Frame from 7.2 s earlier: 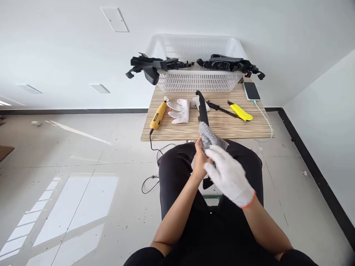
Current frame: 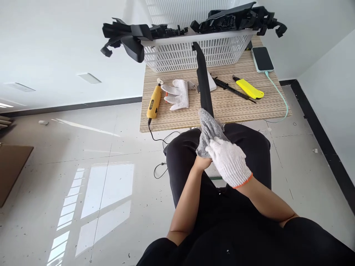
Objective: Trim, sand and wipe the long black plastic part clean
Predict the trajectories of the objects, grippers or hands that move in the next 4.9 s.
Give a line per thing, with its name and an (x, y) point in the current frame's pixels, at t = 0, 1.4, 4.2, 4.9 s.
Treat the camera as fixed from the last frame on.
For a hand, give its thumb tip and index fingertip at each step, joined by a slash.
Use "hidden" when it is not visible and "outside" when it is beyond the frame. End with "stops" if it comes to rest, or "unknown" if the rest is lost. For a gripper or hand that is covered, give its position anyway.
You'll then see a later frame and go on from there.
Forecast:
long black plastic part: (206, 98) (201, 63) (194, 68) (196, 62)
gray wiping cloth: (210, 133) (210, 71) (210, 153) (206, 117)
left hand: (217, 151)/(215, 148) (219, 114)/(213, 105) (211, 109)/(206, 103) unknown
right hand: (208, 149)/(207, 140) (213, 71)/(216, 84) (209, 118)/(203, 102) (205, 110)/(206, 92)

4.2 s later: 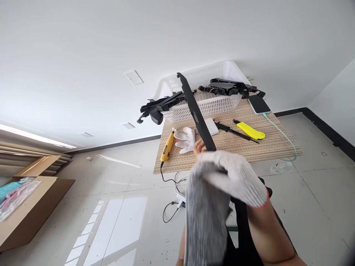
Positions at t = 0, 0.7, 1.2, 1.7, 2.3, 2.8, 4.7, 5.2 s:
long black plastic part: (199, 120) (199, 118) (199, 117) (205, 116) (206, 116) (206, 115) hidden hidden
gray wiping cloth: (206, 211) (209, 161) (212, 156) (217, 158) (219, 156) (216, 161) stops
right hand: (206, 172)/(201, 156) (207, 156)/(208, 138) (213, 143)/(215, 134) (217, 144)/(215, 139) (218, 146)/(215, 142) (216, 150)/(214, 143) stops

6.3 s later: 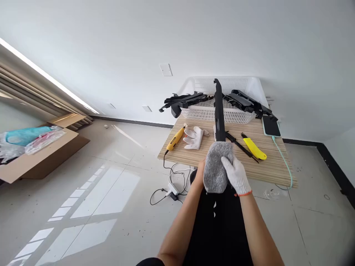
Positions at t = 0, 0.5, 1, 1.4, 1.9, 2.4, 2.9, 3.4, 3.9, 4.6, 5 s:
long black plastic part: (220, 123) (216, 124) (217, 122) (208, 109) (212, 109) (211, 107) (210, 104) (211, 105) (210, 106) (221, 111) (221, 109)
gray wiping cloth: (217, 167) (217, 166) (213, 169) (203, 156) (210, 151) (209, 149) (205, 153) (208, 148) (208, 153) (210, 152) (215, 148)
left hand: (210, 164)/(212, 167) (209, 167)/(208, 175) (212, 162)/(214, 163) (205, 153)/(206, 154) (207, 155)/(206, 155) (207, 155)/(207, 151) (206, 154)/(205, 150) (207, 156)/(206, 152) (208, 153)/(209, 151) (208, 158)/(209, 155) (208, 159)/(205, 159)
right hand: (222, 157)/(220, 155) (223, 154)/(219, 160) (214, 160)/(216, 154) (205, 149)/(208, 143) (213, 144)/(212, 150) (211, 142)/(210, 147) (205, 147)/(209, 143) (211, 142)/(211, 146) (209, 146)/(212, 147) (212, 147)/(213, 150) (214, 146)/(229, 136)

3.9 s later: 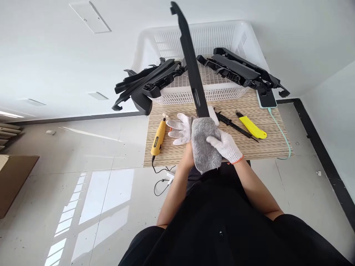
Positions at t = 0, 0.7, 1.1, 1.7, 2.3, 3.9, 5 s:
long black plastic part: (196, 81) (211, 87) (211, 83) (208, 80) (204, 76) (201, 78) (203, 105)
gray wiping cloth: (205, 145) (208, 143) (212, 138) (194, 144) (196, 108) (194, 123) hidden
left hand: (206, 145)/(206, 142) (207, 150)/(207, 146) (206, 150)/(204, 151) unknown
right hand: (206, 137)/(208, 136) (209, 138)/(210, 140) (212, 136)/(226, 120) (196, 151)/(198, 133) (195, 106)/(193, 87) (181, 113)/(196, 94) unknown

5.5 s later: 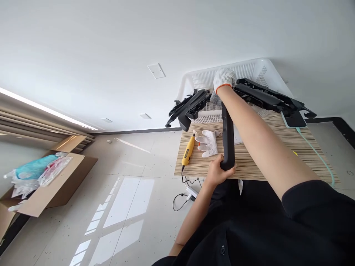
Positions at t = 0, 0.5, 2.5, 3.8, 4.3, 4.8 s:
long black plastic part: (228, 122) (228, 126) (227, 113) (214, 109) (206, 113) hidden
gray wiping cloth: hidden (220, 88) (225, 145) (223, 132) (218, 137) (231, 151)
left hand: (235, 166)/(222, 166) (236, 168)/(223, 167) (221, 159)/(223, 163) (230, 161)/(222, 166) (229, 161)/(222, 161) unknown

